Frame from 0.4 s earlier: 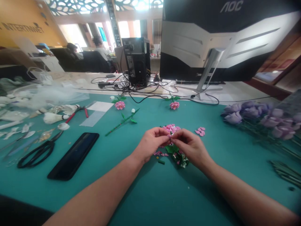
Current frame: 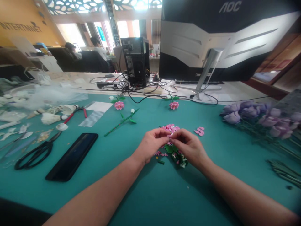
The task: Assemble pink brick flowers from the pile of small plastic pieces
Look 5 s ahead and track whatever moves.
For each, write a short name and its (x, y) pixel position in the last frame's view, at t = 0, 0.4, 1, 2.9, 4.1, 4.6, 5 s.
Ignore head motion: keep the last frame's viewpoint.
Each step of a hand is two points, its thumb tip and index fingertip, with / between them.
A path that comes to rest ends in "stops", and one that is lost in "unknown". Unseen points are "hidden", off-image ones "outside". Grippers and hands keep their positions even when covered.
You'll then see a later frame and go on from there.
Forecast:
small pink petal piece: (169, 137) (171, 138) (171, 138) (163, 131) (172, 139) stops
left hand: (172, 138)/(171, 135) (172, 138)/(172, 135) (172, 140)/(173, 137) (165, 129)/(164, 129) (173, 140)/(174, 139) (172, 142)/(172, 140) (173, 139)/(171, 138)

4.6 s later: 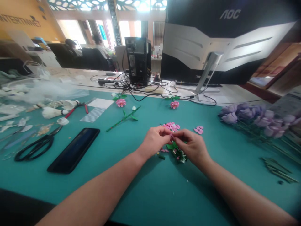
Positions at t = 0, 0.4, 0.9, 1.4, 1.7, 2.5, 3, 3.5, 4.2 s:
small pink petal piece: (172, 135) (173, 135) (166, 128) (167, 128) (167, 128) (169, 129) (170, 133) (172, 133) (173, 134)
left hand: (173, 137)/(174, 136) (174, 135)/(172, 134) (166, 127)/(165, 126) (168, 127)/(166, 126) (168, 128)/(166, 127) (170, 129)/(167, 128) (171, 131)/(167, 130) (172, 130)/(170, 131) (174, 133)/(172, 133)
right hand: (174, 138)/(172, 137) (174, 137)/(172, 135) (168, 149)/(168, 150) (167, 149)/(168, 151) (167, 150)/(167, 152) (169, 154)/(168, 156) (175, 141)/(174, 141) (177, 136)/(174, 136) (174, 135)/(176, 135)

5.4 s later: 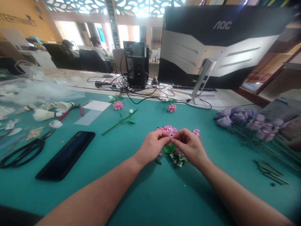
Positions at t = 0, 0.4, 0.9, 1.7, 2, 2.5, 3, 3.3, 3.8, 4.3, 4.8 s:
small pink petal piece: (170, 139) (189, 128) (200, 134) hidden hidden hidden hidden hidden hidden hidden hidden
small pink brick piece: hidden hidden hidden hidden hidden (165, 133) (172, 139) (167, 133) hidden hidden hidden
left hand: (171, 138)/(172, 140) (169, 135)/(168, 133) (165, 130)/(164, 131) (162, 125)/(162, 135) (165, 131)/(165, 128) (167, 133)/(168, 135) (174, 139)/(172, 148) (168, 133)/(166, 136) (163, 128)/(163, 131) (164, 129)/(163, 132) (166, 129)/(164, 133)
right hand: (171, 139)/(175, 139) (190, 128)/(191, 129) (205, 133)/(203, 132) (188, 139)/(185, 138) (180, 145)/(180, 145) (181, 143)/(181, 144) (176, 144)/(174, 145) (174, 145)/(170, 145) (168, 152)/(162, 148) (166, 154)/(163, 153) (165, 155)/(166, 156)

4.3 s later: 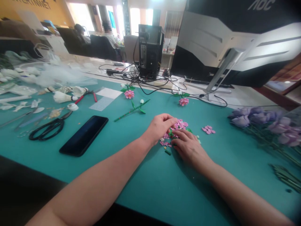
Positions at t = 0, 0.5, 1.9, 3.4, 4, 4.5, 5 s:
left hand: (178, 120)/(176, 123) (180, 120)/(177, 124) (180, 122)/(177, 126) (184, 132)/(183, 132) (186, 133)/(185, 132) (186, 133)/(187, 133) (187, 133)/(187, 133)
right hand: (175, 145)/(172, 144) (174, 146)/(175, 148) (181, 140)/(180, 142) (184, 133)/(185, 132) (185, 132)/(187, 131) (186, 131)/(189, 132) (186, 131)/(191, 131)

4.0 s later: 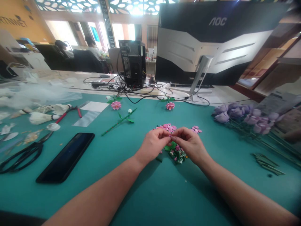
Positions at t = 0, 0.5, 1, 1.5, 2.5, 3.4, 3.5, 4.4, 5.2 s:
small pink brick piece: (171, 137) (171, 137) (171, 137) (172, 137) (173, 138) (171, 138) (170, 138) (169, 140) (159, 126)
left hand: (172, 138)/(172, 138) (173, 139)/(173, 138) (173, 139)/(174, 138) (173, 139)/(174, 138) (173, 139)/(176, 139) (172, 140)/(172, 138) (172, 140)/(172, 139) (171, 142)/(171, 141) (158, 126)/(159, 125)
right hand: (171, 138)/(174, 137) (172, 137)/(175, 137) (172, 137)/(177, 136) (172, 137)/(177, 136) (173, 138)/(178, 138) (175, 140)/(171, 138) (174, 140)/(171, 139) (173, 141)/(170, 140) (166, 149)/(159, 144)

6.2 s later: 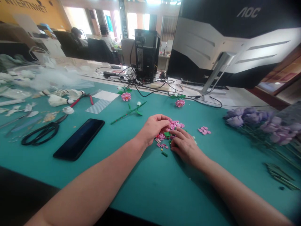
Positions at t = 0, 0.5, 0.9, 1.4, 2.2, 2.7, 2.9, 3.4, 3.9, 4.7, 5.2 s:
small pink brick piece: (170, 122) (170, 123) (170, 123) (170, 121) (171, 121) (173, 126) (174, 127) (178, 130) stops
left hand: (170, 123)/(171, 122) (171, 123)/(171, 122) (171, 124)/(171, 122) (170, 122)/(171, 121) (171, 122)/(172, 122) (173, 126)/(173, 126) (174, 128)/(173, 127) (177, 130)/(175, 129) (179, 131)/(177, 131) stops
right hand: (173, 147)/(173, 147) (172, 147)/(173, 146) (172, 145)/(172, 145) (179, 139)/(178, 141) (177, 139)/(176, 136) (180, 128)/(180, 128) (181, 131)/(182, 128) (183, 130)/(183, 131) (179, 133)/(180, 134) (179, 134)/(183, 134) (178, 134)/(178, 132)

